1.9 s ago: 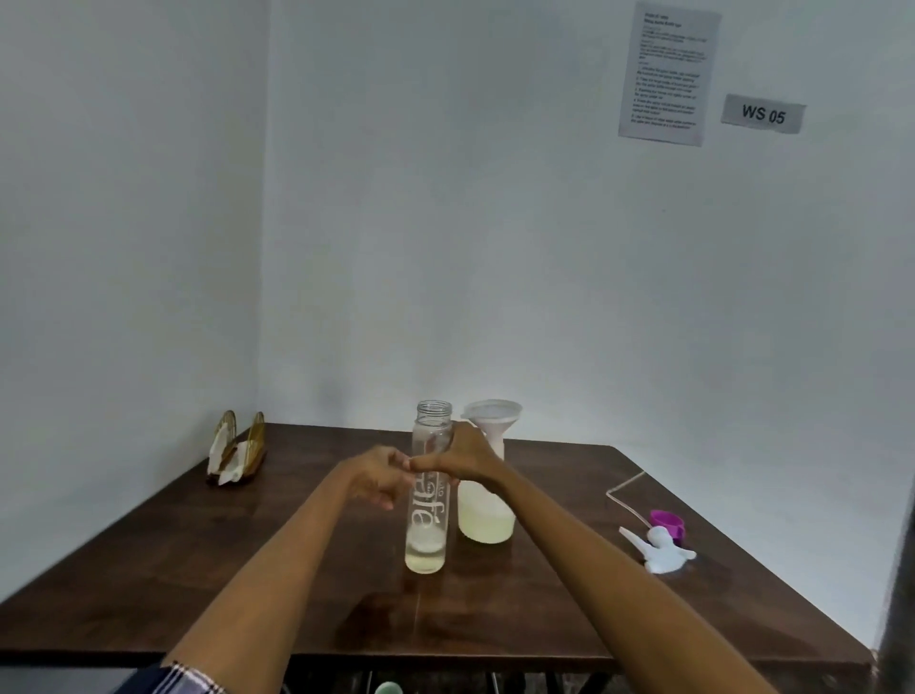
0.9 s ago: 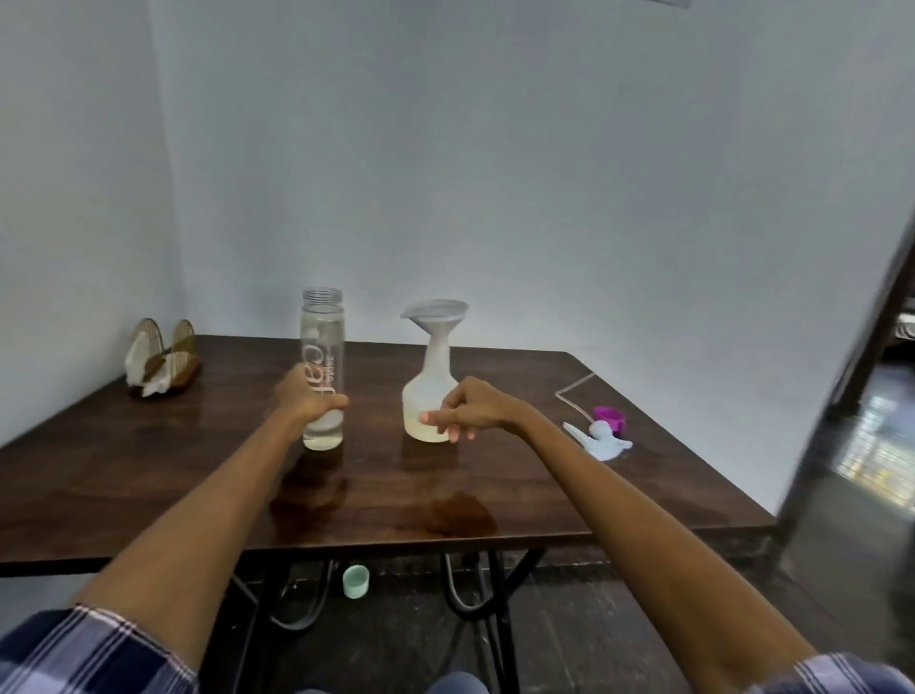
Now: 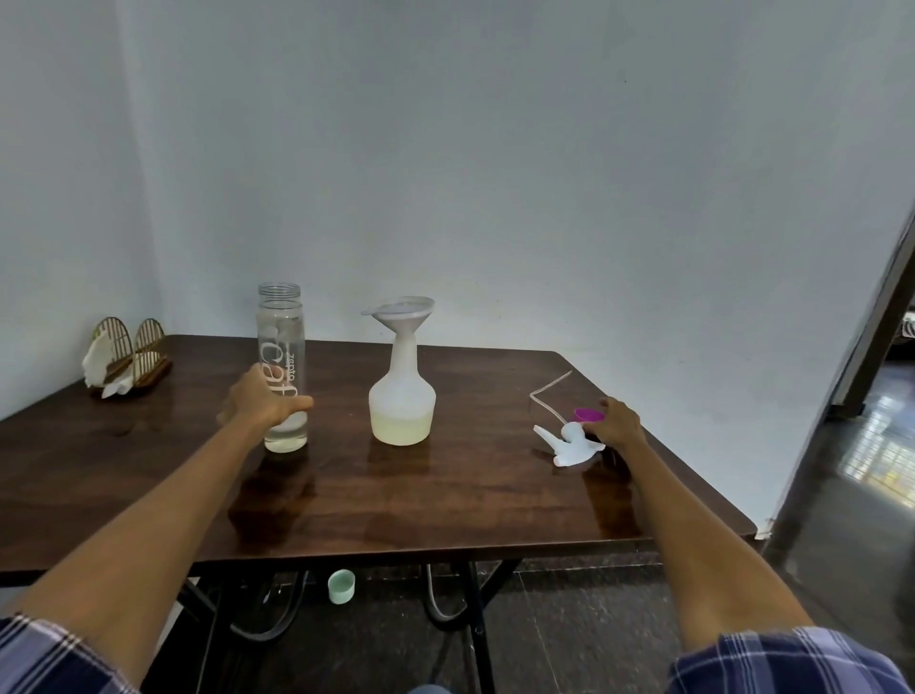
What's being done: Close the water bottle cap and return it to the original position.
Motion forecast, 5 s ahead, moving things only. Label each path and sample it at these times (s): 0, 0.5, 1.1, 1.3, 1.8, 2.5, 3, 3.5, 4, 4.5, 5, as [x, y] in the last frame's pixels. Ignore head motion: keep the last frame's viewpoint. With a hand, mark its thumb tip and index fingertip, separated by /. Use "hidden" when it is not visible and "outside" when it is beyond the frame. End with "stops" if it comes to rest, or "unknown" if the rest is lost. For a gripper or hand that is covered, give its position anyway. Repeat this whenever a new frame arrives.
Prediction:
purple bottle cap: [589, 415] [550, 328] [289, 273] [261, 275] [247, 284] [264, 282] [264, 285] [263, 284] [263, 285] [271, 289] [263, 281]
left hand: [315, 402]/[278, 382] [318, 402]/[279, 381] [305, 401]/[275, 379] [298, 400]/[273, 379] [303, 399]/[272, 375] [299, 334]/[274, 317] stops
right hand: [577, 426]/[602, 404] [536, 346]/[563, 304] [292, 300]/[292, 253] [265, 296]/[266, 258] [275, 280]/[242, 289] [262, 291]/[280, 285] [254, 292]/[284, 286] [270, 295]/[257, 290] [222, 260]/[293, 282] [237, 285]/[272, 273] [281, 287]/[257, 285]

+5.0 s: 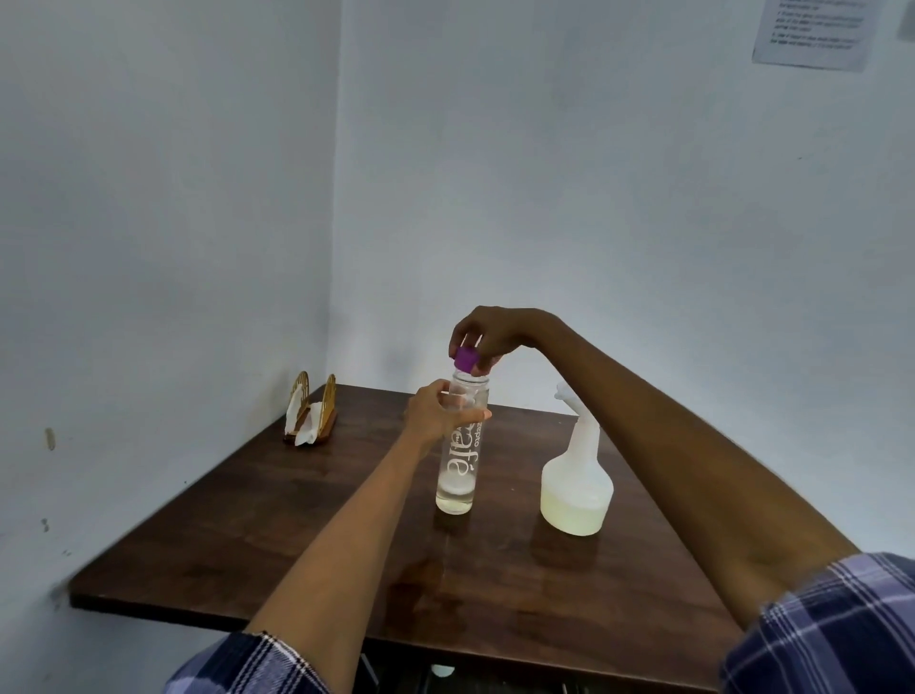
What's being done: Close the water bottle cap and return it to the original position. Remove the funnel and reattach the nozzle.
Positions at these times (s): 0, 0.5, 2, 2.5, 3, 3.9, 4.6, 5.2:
clear water bottle: [462, 438] [462, 439] [464, 439] [449, 416] [421, 370] stops
purple bottle cap: [469, 359] [473, 366] [468, 367] [456, 354] [429, 325] stops
white plastic funnel: [568, 395] [568, 395] [568, 395] [568, 395] [568, 395] [568, 395] [591, 398] [600, 399]
left hand: [488, 411]/[459, 392] [489, 410]/[460, 391] [487, 450]/[467, 407] [375, 461]/[375, 458] [386, 421]/[364, 428] [404, 431]/[401, 433] [613, 457]/[581, 438] [607, 455]/[585, 439]
right hand: [482, 365]/[457, 361] [440, 345]/[495, 359] [432, 382]/[479, 339] [422, 453]/[443, 444] [404, 393]/[419, 392] [425, 368]/[434, 369] [580, 410]/[598, 411] [630, 400]/[639, 402]

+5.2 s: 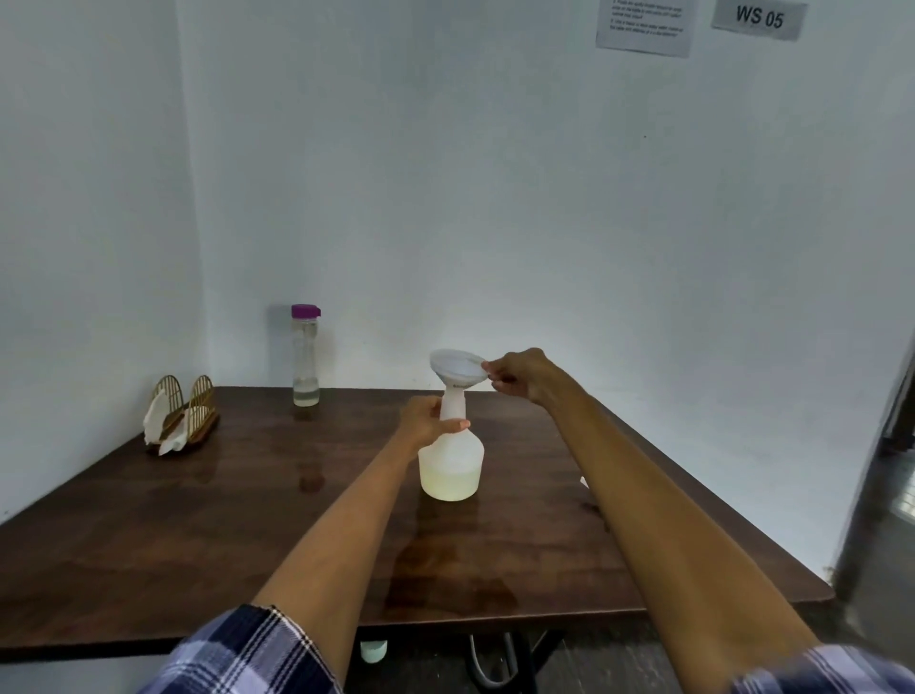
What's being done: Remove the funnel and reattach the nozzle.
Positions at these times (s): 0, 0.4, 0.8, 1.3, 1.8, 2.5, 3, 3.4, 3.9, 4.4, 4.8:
white plastic funnel: [459, 369] [458, 363] [467, 341] [468, 341] [367, 371] [359, 391] stops
white spray nozzle with tube: [615, 495] [615, 495] [615, 495] [615, 495] [615, 495] [615, 495] [615, 495] [615, 495] [615, 495] [602, 492] [602, 403]
left hand: [469, 422]/[454, 410] [469, 421]/[455, 410] [470, 420]/[450, 407] [471, 420]/[449, 406] [292, 444]/[290, 447] [268, 413]/[258, 414] [284, 425]/[269, 435] [345, 436]/[346, 431] [473, 432]/[437, 405] [462, 431]/[441, 414] [461, 433]/[443, 416]
right hand: [482, 367]/[489, 368] [484, 361]/[490, 363] [496, 339]/[503, 339] [498, 339]/[503, 340] [383, 377]/[381, 369] [353, 396]/[351, 397] [332, 385]/[331, 377] [357, 333]/[340, 317] [620, 467]/[657, 475] [607, 483]/[617, 490] [615, 411]/[613, 406]

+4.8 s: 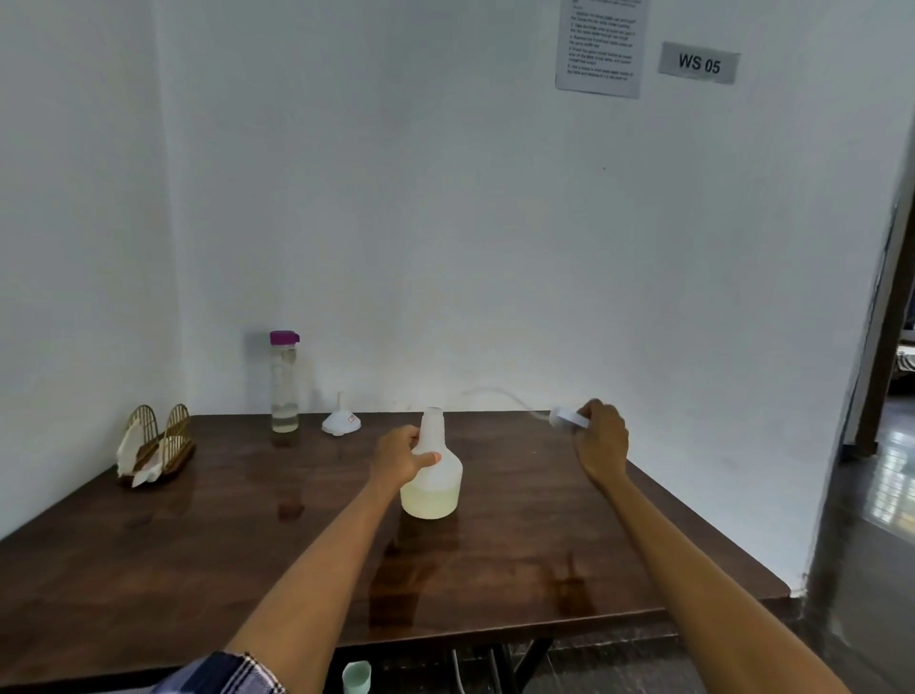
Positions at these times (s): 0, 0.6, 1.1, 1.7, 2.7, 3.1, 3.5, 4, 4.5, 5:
white spray nozzle with tube: [572, 419] [577, 381] [577, 398] [448, 378] [433, 382] [437, 393] stops
right hand: [584, 427]/[582, 422] [603, 388]/[589, 371] [595, 388]/[585, 382] [471, 370]/[457, 365] [413, 378]/[424, 389] [447, 390]/[421, 383] [420, 387]/[431, 360] [432, 402]/[420, 378] [421, 355]/[444, 386] [426, 420]/[434, 391]

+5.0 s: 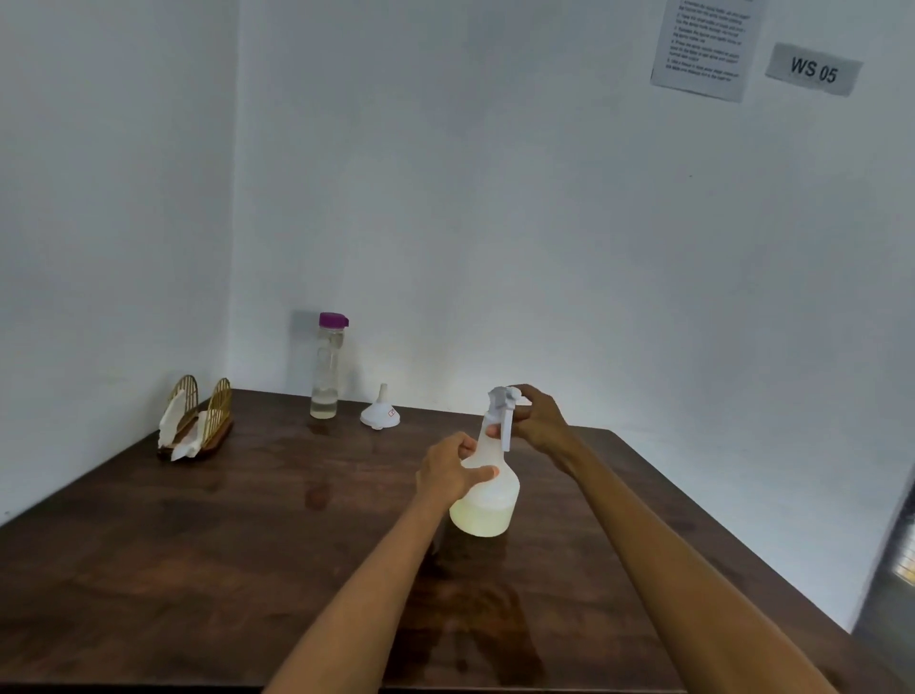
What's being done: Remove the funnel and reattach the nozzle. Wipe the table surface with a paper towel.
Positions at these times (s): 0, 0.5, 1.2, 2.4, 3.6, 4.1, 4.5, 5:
translucent spray bottle: [485, 488] [485, 494] [510, 511] [477, 590] [672, 689] [606, 550] [514, 479] [461, 414]
white spray nozzle with tube: [503, 402] [496, 407] [508, 411] [432, 430] [565, 533] [592, 416] [541, 393] [476, 358]
left hand: [497, 466]/[474, 450] [506, 461]/[476, 449] [481, 490]/[462, 452] [364, 544]/[343, 506] [237, 506]/[232, 481] [304, 472]/[302, 457] [537, 492]/[495, 447] [449, 410]/[448, 395]
right hand: [489, 432]/[498, 400] [489, 425]/[494, 399] [483, 446]/[485, 434] [412, 421]/[398, 455] [527, 523]/[539, 545] [564, 435]/[576, 422] [509, 393]/[544, 405] [459, 426]/[476, 401]

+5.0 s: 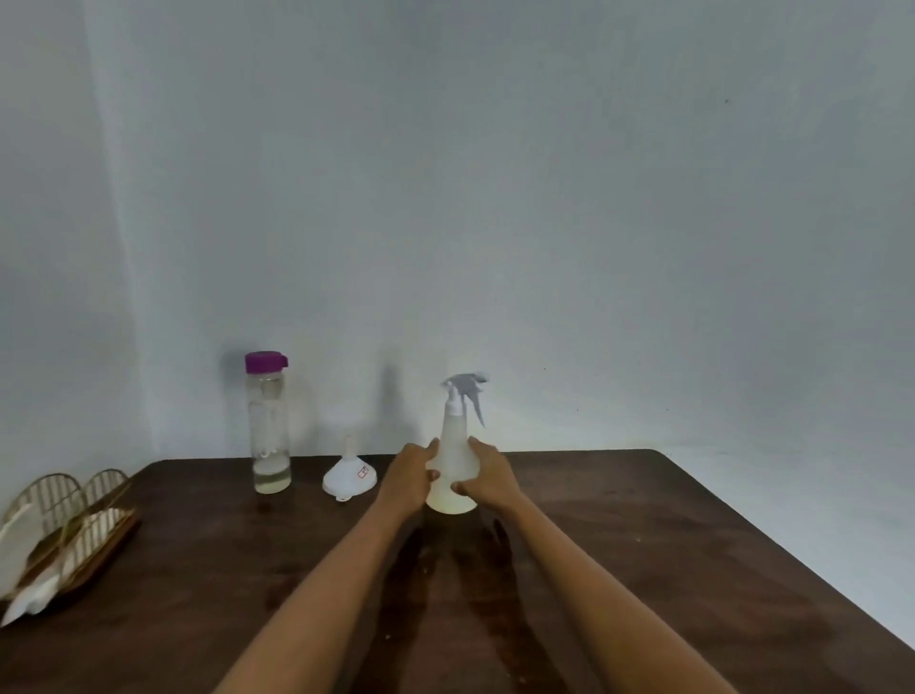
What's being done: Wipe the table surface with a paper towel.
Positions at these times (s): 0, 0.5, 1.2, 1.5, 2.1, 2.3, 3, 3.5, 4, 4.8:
translucent spray bottle: [453, 467] [448, 442] stops
white spray nozzle with tube: [465, 386] [452, 376] stops
wicker napkin holder: [69, 541] [69, 541] [69, 541] [69, 541] [69, 541] [69, 541] [24, 573] [38, 568] [17, 582] [17, 582]
white paper towel: [17, 544] [17, 544] [17, 544] [17, 544] [17, 544] [13, 538] [29, 546] [96, 496] [71, 623] outside
left hand: [435, 464]/[434, 440] [448, 446]/[434, 420] [383, 524]/[379, 509] [76, 633]/[81, 615] outside unknown
right hand: [450, 487]/[472, 444] [437, 457]/[471, 434] [442, 465]/[473, 454] [296, 477]/[327, 470] outside [1, 571]/[3, 573] [24, 553]/[14, 554] [124, 476]/[122, 477] [56, 585]/[69, 602] outside

